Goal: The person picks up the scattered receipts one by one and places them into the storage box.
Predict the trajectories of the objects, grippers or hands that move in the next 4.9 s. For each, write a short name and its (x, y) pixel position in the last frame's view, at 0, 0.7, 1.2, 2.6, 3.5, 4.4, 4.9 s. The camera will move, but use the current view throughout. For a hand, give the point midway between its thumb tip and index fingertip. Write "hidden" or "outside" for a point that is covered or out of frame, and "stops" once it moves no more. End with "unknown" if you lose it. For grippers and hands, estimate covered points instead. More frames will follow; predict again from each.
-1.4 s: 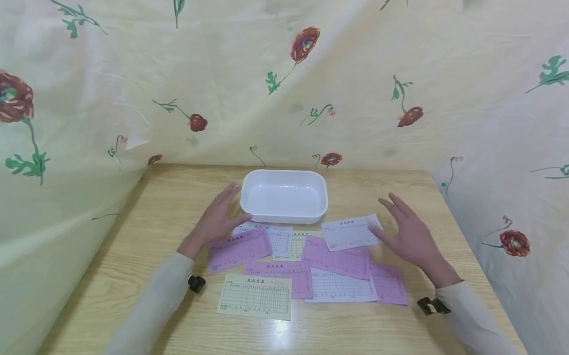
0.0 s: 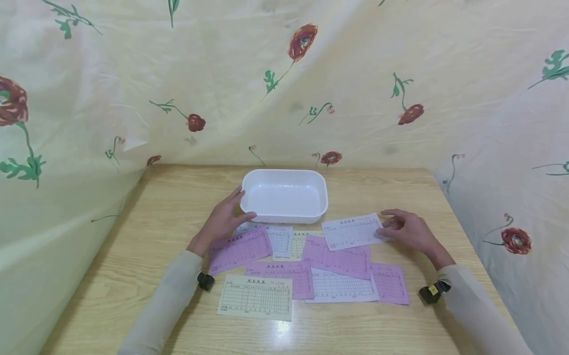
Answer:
white paper receipt: (354, 232) (353, 232) (354, 228) (368, 218) (374, 193) (342, 177) (311, 176)
right hand: (388, 223) (385, 226) (388, 226) (405, 211) (412, 191) (377, 172) (345, 172)

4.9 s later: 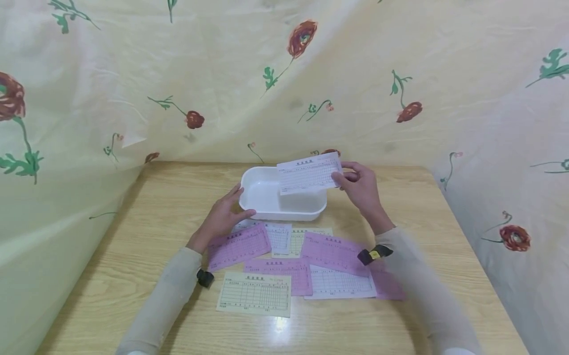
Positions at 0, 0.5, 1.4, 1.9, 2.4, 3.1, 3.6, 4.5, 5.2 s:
white paper receipt: (310, 174) (290, 177) (279, 194) (274, 200) stops
right hand: (344, 169) (320, 173) (301, 185) (309, 186) (338, 193) (374, 227) (375, 243) (372, 248) (377, 243)

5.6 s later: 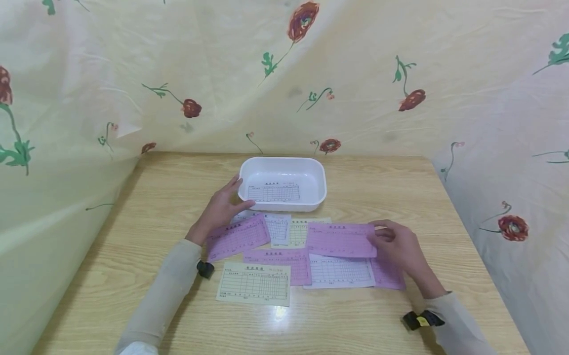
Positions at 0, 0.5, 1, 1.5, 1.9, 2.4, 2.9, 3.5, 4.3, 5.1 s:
pink paper receipt: (341, 240) (345, 233) (351, 220) (343, 197) (331, 171) (305, 164) (283, 172) (275, 182) (275, 189) (275, 189)
right hand: (379, 231) (386, 225) (393, 212) (386, 188) (372, 163) (343, 157) (317, 162) (304, 169) (315, 165) (359, 194)

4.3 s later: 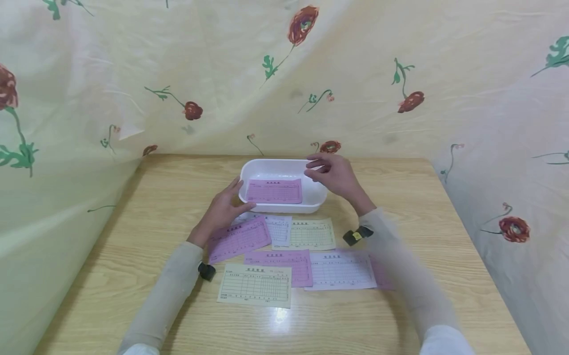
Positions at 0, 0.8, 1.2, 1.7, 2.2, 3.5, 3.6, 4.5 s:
white paper receipt: (341, 269) (341, 269) (341, 269) (341, 269) (341, 269) (345, 270) (345, 269) (357, 253)
right hand: (315, 167) (359, 195) (373, 219) (378, 241) (377, 252) (374, 256) (376, 255) (395, 243)

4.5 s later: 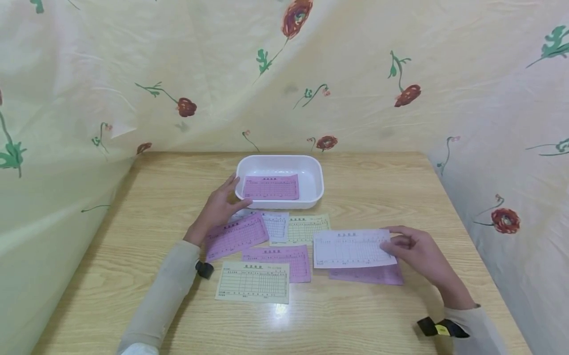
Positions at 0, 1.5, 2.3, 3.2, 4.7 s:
white paper receipt: (354, 248) (312, 162) (283, 169) (271, 182) (271, 187)
right hand: (392, 238) (350, 158) (317, 160) (299, 171) (364, 195)

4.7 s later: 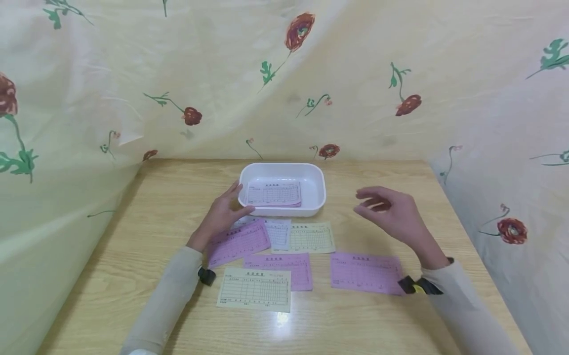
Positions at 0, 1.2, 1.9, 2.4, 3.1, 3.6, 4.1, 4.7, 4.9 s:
pink paper receipt: (367, 273) (367, 273) (367, 273) (363, 275) (366, 275) (369, 268) (374, 256) (366, 229) (363, 221)
right hand: (366, 202) (404, 255) (400, 262) (401, 263) (401, 264) (406, 257) (417, 248) (411, 224) (406, 216)

